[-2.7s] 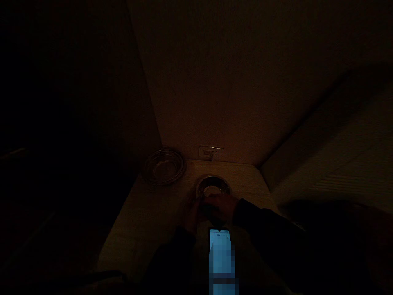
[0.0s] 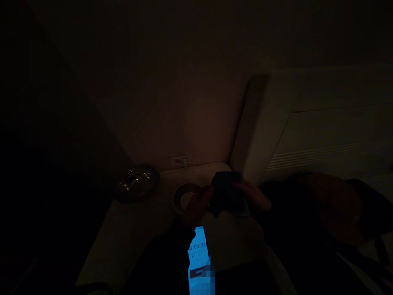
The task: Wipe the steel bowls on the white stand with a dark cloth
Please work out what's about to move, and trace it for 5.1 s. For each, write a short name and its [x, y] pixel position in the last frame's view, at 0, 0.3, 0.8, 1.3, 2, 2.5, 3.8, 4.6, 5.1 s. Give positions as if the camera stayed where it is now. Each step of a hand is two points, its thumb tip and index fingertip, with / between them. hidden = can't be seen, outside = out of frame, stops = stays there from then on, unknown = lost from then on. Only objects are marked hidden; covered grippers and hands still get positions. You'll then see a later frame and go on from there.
dark cloth: [228, 193] [214, 203] [213, 204] [225, 202] [199, 187] [191, 189] [188, 193] [184, 195] [183, 197]
left hand: [213, 188]/[215, 188] [212, 195]/[212, 191] [208, 206]/[206, 196] [197, 216]/[200, 210] [181, 189]/[187, 190] [179, 193]/[185, 191] [175, 195]/[182, 193] unknown
right hand: [230, 182]/[224, 186] [222, 196]/[221, 182] [217, 201]/[215, 192] [228, 193]/[228, 191] [202, 194]/[200, 180] [188, 201]/[181, 187] [182, 208]/[175, 192] [180, 213]/[171, 200] [181, 218]/[169, 214]

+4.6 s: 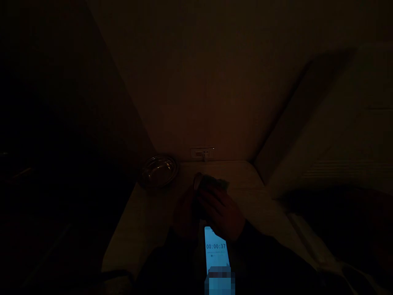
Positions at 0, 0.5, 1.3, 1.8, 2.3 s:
small steel bowl: hidden hidden [204, 199] [203, 197] [194, 193]
right hand: [206, 211]/[197, 196] [206, 216]/[194, 210] [212, 199]/[205, 181] [206, 200]/[199, 184] [213, 187]/[207, 177]

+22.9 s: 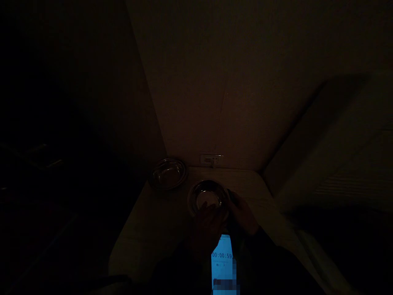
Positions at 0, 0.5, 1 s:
dark cloth: [232, 211] [232, 206] [243, 197]
left hand: [224, 223]/[229, 211] [194, 203]/[198, 203] [197, 205]/[198, 206]
right hand: [225, 196]/[222, 190] [224, 195]/[221, 189] [242, 183]/[236, 176]

